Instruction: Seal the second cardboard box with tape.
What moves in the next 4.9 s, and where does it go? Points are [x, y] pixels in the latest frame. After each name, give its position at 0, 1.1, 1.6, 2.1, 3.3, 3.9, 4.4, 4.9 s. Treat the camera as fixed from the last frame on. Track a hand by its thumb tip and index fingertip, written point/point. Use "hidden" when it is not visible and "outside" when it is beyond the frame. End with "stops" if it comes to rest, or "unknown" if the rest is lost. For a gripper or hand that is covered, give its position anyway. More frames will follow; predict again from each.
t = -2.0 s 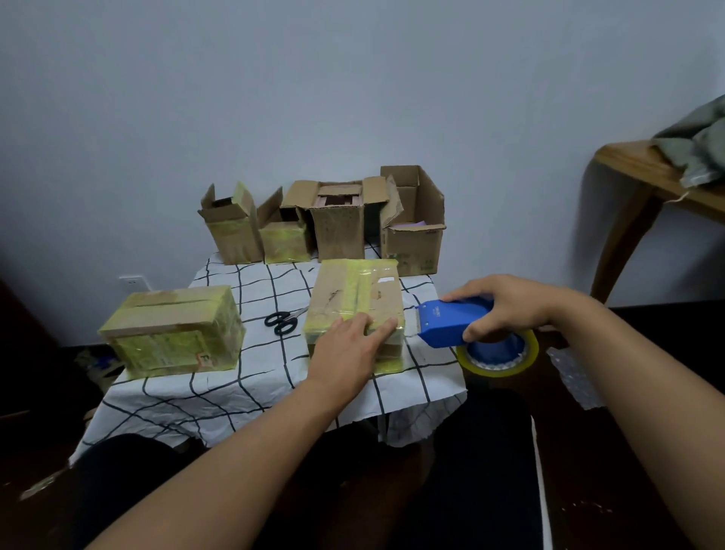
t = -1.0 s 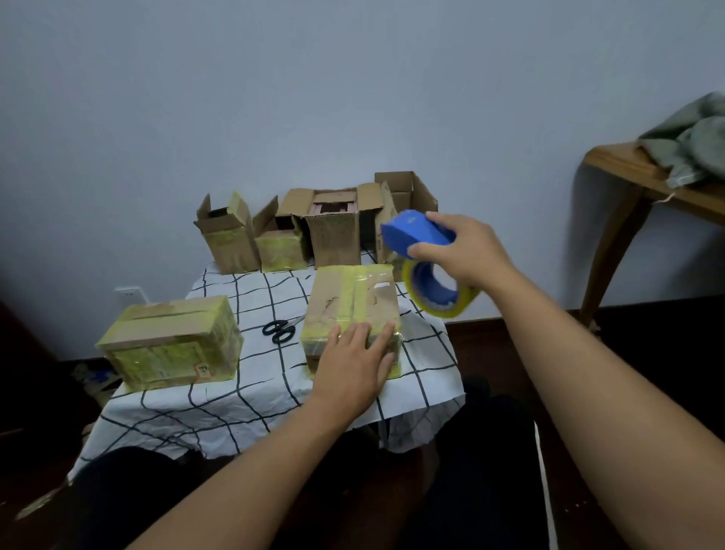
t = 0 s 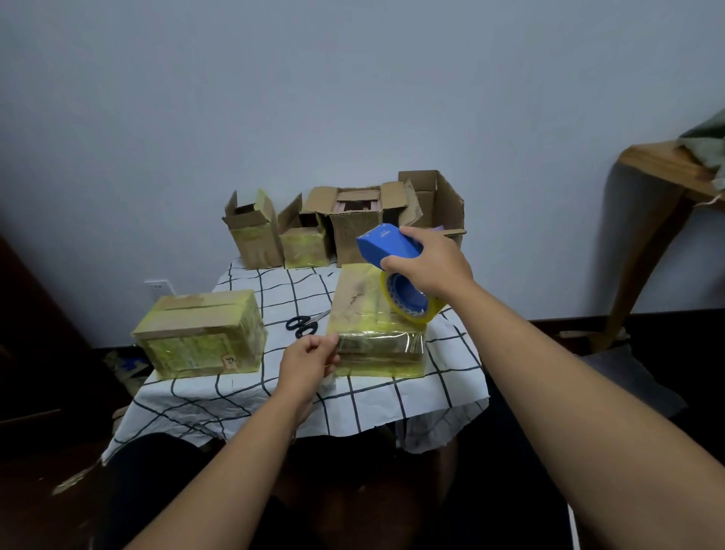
left hand: [334, 334]/[337, 350] [326, 339]/[331, 344] [319, 338]/[322, 333] [353, 330]/[342, 315] [392, 336]/[359, 331] [406, 337]/[364, 320] [412, 332]/[365, 314] [418, 340]/[365, 315]

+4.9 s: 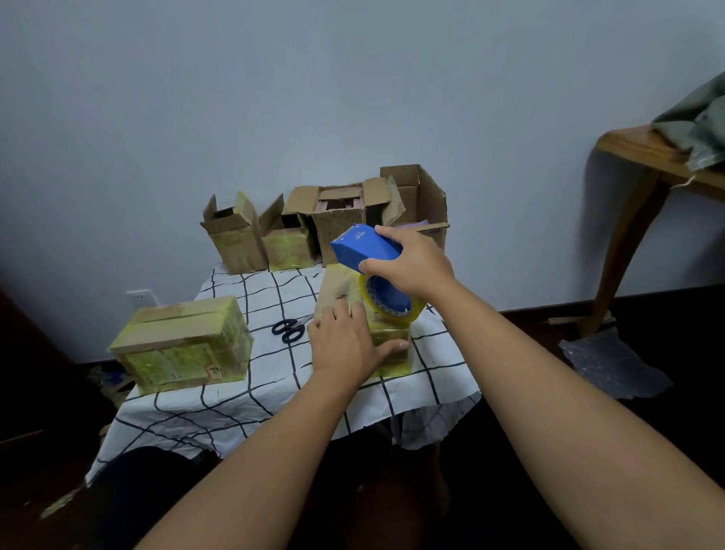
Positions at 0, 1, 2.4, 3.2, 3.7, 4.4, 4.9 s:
left hand: [405, 338]/[351, 315] [418, 325]/[357, 317] [404, 330]/[391, 332] [379, 333]/[367, 330] [362, 332]/[354, 332] [332, 336]/[328, 328] [320, 334]/[319, 329]
right hand: [362, 260]/[377, 223] [368, 256]/[387, 221] [369, 258]/[386, 222] [367, 259]/[383, 222] [359, 264]/[370, 225] [349, 270]/[357, 237] [350, 271]/[356, 237]

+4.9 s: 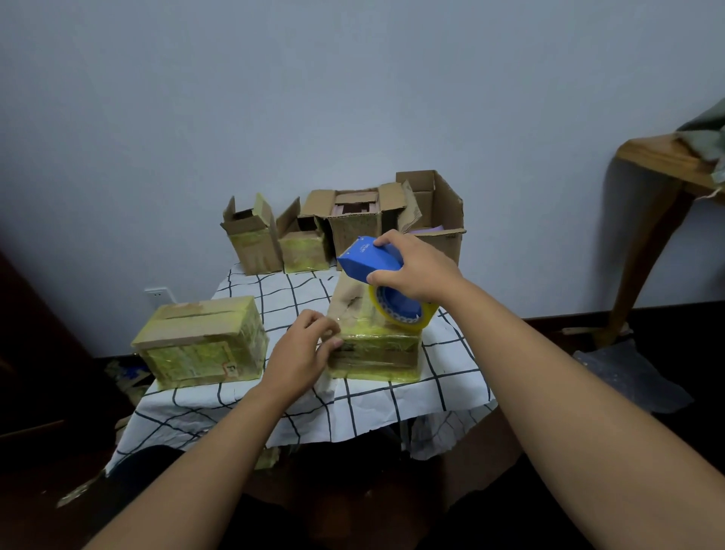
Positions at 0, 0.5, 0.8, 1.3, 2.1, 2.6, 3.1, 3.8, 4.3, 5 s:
blue tape dispenser with yellow tape roll: [387, 279] [387, 280] [385, 280] [415, 245] [429, 249] [426, 287] [452, 328] [475, 346] [490, 355] [452, 313]
taped cardboard box with small white label: [375, 325] [375, 325] [375, 325] [372, 317] [379, 344] [376, 339] [375, 337] [377, 333] [380, 332] [356, 292]
left hand: [336, 337]/[335, 332] [320, 337]/[325, 337] [320, 337]/[322, 343] [424, 347]/[397, 339] [402, 375]/[393, 346] [365, 355]/[358, 360] [361, 359]/[354, 360] [407, 355]/[399, 357] [422, 355]/[418, 351] [352, 324]/[354, 296]
right hand: [368, 275]/[374, 242] [368, 274]/[375, 242] [368, 274]/[375, 242] [401, 232]/[419, 200] [416, 240]/[432, 203] [414, 283]/[431, 244] [439, 327]/[461, 286] [460, 348]/[484, 307] [475, 357]/[499, 318] [438, 315]/[460, 273]

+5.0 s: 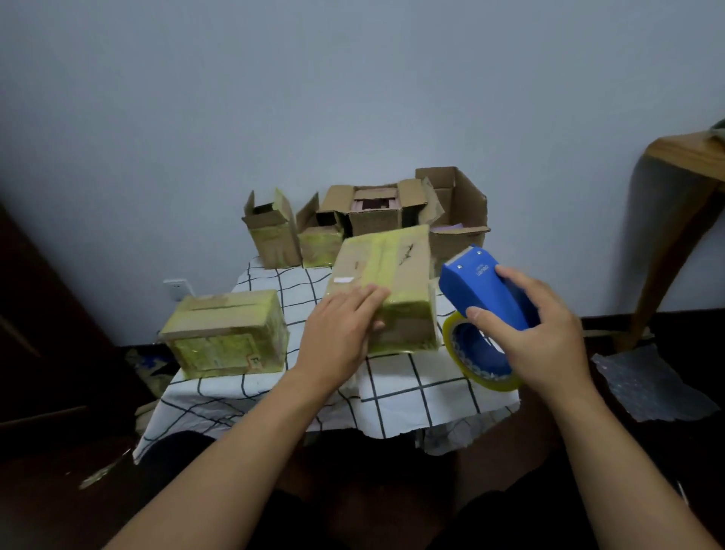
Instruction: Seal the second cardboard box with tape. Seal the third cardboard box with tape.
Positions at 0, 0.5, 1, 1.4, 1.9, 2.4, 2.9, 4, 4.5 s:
blue tape dispenser with yellow tape roll: [485, 312] [378, 232] [369, 222] [370, 224] [369, 234] [359, 233] [337, 236] [331, 224] [336, 227]
taped cardboard box with small white label: [383, 288] [257, 229] [253, 245] [269, 266] [277, 276] [265, 279] [267, 272] stops
left hand: [379, 320]/[381, 292] [279, 230]/[269, 204] [289, 225]/[273, 220] [306, 243]/[287, 238] [309, 288]/[303, 259] [310, 287]/[295, 259] [291, 293]/[274, 267] [282, 228]/[280, 203] [274, 211]/[277, 205]
right hand: [470, 314]/[494, 271] [367, 234]/[385, 192] [358, 224]/[371, 187] [360, 226]/[374, 192] [360, 235]/[372, 203] [348, 235]/[360, 203] [328, 237]/[339, 206] [323, 226]/[332, 199] [328, 232]/[336, 205]

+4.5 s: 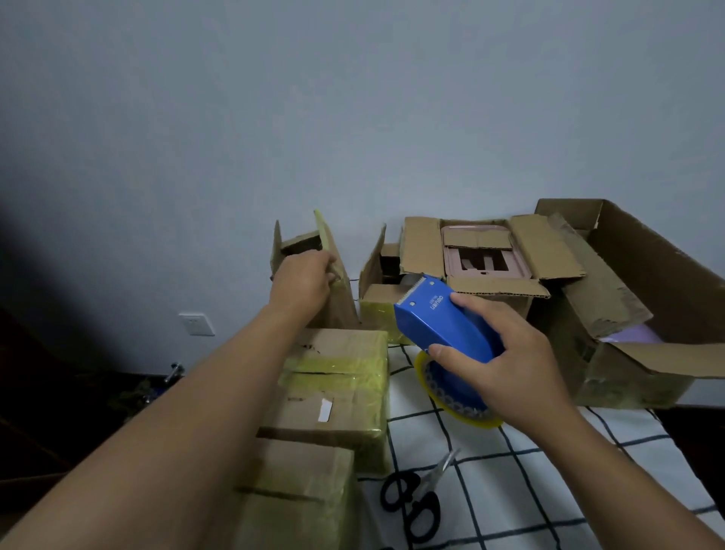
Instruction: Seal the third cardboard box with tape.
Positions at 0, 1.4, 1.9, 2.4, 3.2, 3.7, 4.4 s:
blue tape dispenser with yellow tape roll: [451, 342] outside outside outside outside outside outside
narrow cardboard box with white contents: [316, 278] outside outside outside outside outside outside
left hand: [327, 268]/[331, 256] outside outside outside outside outside outside/[639, 537]
right hand: [436, 351]/[451, 295] outside outside outside outside unknown

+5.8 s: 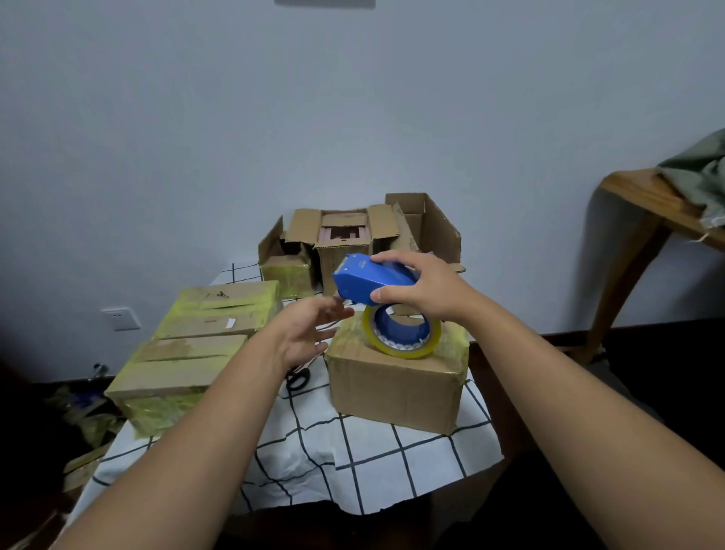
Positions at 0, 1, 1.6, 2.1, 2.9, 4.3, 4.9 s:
blue tape dispenser with yellow tape roll: [387, 301] [415, 314] [421, 319] [420, 320] [418, 322] [470, 342] [469, 346]
left hand: [343, 305]/[354, 304] [316, 321]/[320, 326] [330, 324]/[333, 333] [338, 328]/[337, 344] [366, 346]/[347, 318] [372, 338]/[364, 306] [380, 343]/[373, 316]
right hand: [371, 293]/[370, 260] [385, 309]/[376, 279] [393, 311]/[385, 285] [394, 309]/[388, 283] [391, 310]/[386, 284] [441, 334]/[434, 301] [442, 337]/[436, 302]

